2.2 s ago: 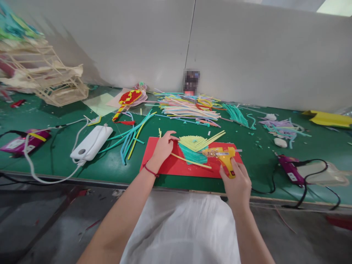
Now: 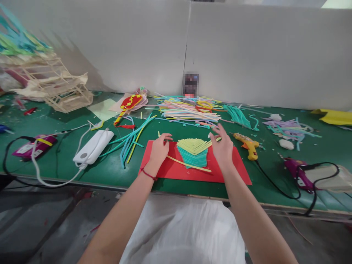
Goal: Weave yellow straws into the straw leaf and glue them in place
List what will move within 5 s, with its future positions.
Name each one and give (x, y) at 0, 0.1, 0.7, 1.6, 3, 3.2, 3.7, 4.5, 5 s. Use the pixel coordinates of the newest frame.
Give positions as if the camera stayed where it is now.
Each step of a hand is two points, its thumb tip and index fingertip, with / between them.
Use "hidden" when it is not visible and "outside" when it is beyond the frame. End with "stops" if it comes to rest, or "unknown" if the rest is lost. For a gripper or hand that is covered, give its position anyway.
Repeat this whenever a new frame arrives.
yellow pipe-cleaner straw: (186, 164) (186, 164) (175, 161) (173, 144) (200, 136) (201, 138) (202, 141) stops
left hand: (166, 142)/(172, 137) (163, 141)/(168, 134) (161, 139)/(164, 132) (166, 128)/(169, 128) (177, 131)/(181, 125) (187, 139)/(190, 129) (195, 157)/(190, 141) (191, 155)/(188, 139) (189, 156)/(192, 141)
right hand: (211, 135)/(213, 127) (215, 135)/(219, 127) (174, 164)/(173, 163) (173, 144)/(174, 147) (208, 134)/(205, 136) (208, 135)/(206, 138) stops

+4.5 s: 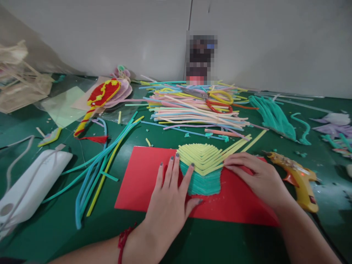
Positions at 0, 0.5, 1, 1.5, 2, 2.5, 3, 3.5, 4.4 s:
left hand: (198, 195)/(193, 165) (195, 194)/(199, 169) stops
right hand: (229, 164)/(225, 167) (229, 163)/(224, 168) (230, 163)/(224, 166) (240, 165)/(231, 155) (234, 185)/(232, 164) (222, 189)/(218, 167) (219, 189)/(214, 166) (220, 189)/(220, 164) (221, 189)/(220, 164)

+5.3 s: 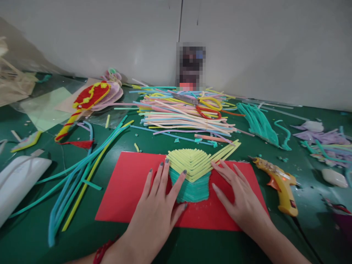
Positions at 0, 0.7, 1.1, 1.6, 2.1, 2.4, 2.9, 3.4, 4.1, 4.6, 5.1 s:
left hand: (183, 198)/(186, 172) (188, 205)/(191, 197) (187, 206)/(193, 196) (198, 211)/(199, 183) (198, 211)/(198, 183) (197, 213)/(197, 182) (197, 215)/(198, 181) (198, 213)/(197, 181) (198, 218)/(194, 183) stops
right hand: (215, 187)/(214, 166) (215, 191)/(210, 183) (224, 182)/(215, 178) (217, 166)/(212, 167) (215, 168)/(211, 168) (215, 167)/(212, 168) (215, 166)/(212, 168) (214, 166)/(212, 169) (214, 166)/(212, 169) (214, 168)/(214, 161) (205, 173)/(212, 175)

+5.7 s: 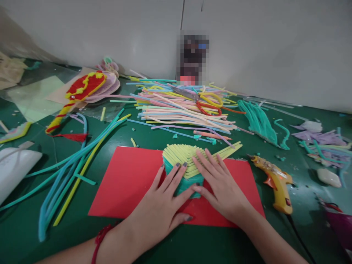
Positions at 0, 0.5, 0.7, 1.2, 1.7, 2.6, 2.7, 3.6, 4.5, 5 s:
left hand: (191, 213)/(198, 183) (191, 209)/(197, 180) (192, 210)/(195, 177) (192, 211)/(194, 177) (193, 211)/(194, 176) (192, 211)/(194, 176) (192, 209)/(194, 176) (192, 209)/(194, 177) (191, 206)/(194, 177) (189, 204)/(194, 177)
right hand: (194, 185)/(192, 157) (209, 177)/(198, 158) (214, 177)/(198, 172) (211, 176)/(196, 173) (215, 179)/(203, 179) (211, 177)/(201, 176) (210, 180)/(200, 178) (217, 170)/(206, 170) (212, 177)/(204, 180) (219, 172)/(209, 175)

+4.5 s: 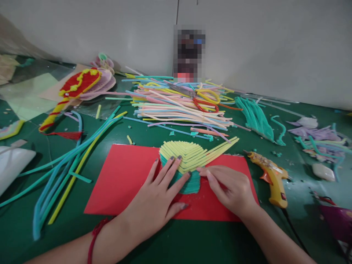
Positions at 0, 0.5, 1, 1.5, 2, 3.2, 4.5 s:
yellow pipe-cleaner straw: (204, 162) (204, 163) (204, 163) (197, 167) (194, 168) (192, 170) (195, 168)
left hand: (187, 202)/(191, 174) (186, 201)/(190, 174) (186, 200)/(188, 169) (176, 184)/(176, 159) (173, 182)/(176, 158) (173, 183)/(179, 162) (176, 187)/(178, 162)
right hand: (208, 173)/(200, 176) (214, 168)/(205, 171) (215, 168)/(206, 172) (198, 173)/(189, 157) (196, 172)/(188, 157) (197, 168)/(186, 158) (183, 112)/(180, 112)

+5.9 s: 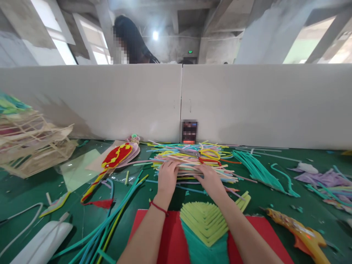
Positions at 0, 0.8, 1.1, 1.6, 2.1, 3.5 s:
left hand: (177, 167)/(182, 165) (177, 171)/(182, 165) (186, 175)/(183, 169) (179, 170)/(184, 168) (182, 173)/(188, 169) (180, 169)/(188, 162)
right hand: (196, 175)/(193, 170) (194, 175)/(197, 178) (199, 169)/(197, 173) (198, 174)/(196, 173) (200, 175)/(197, 169) (234, 147)/(223, 147)

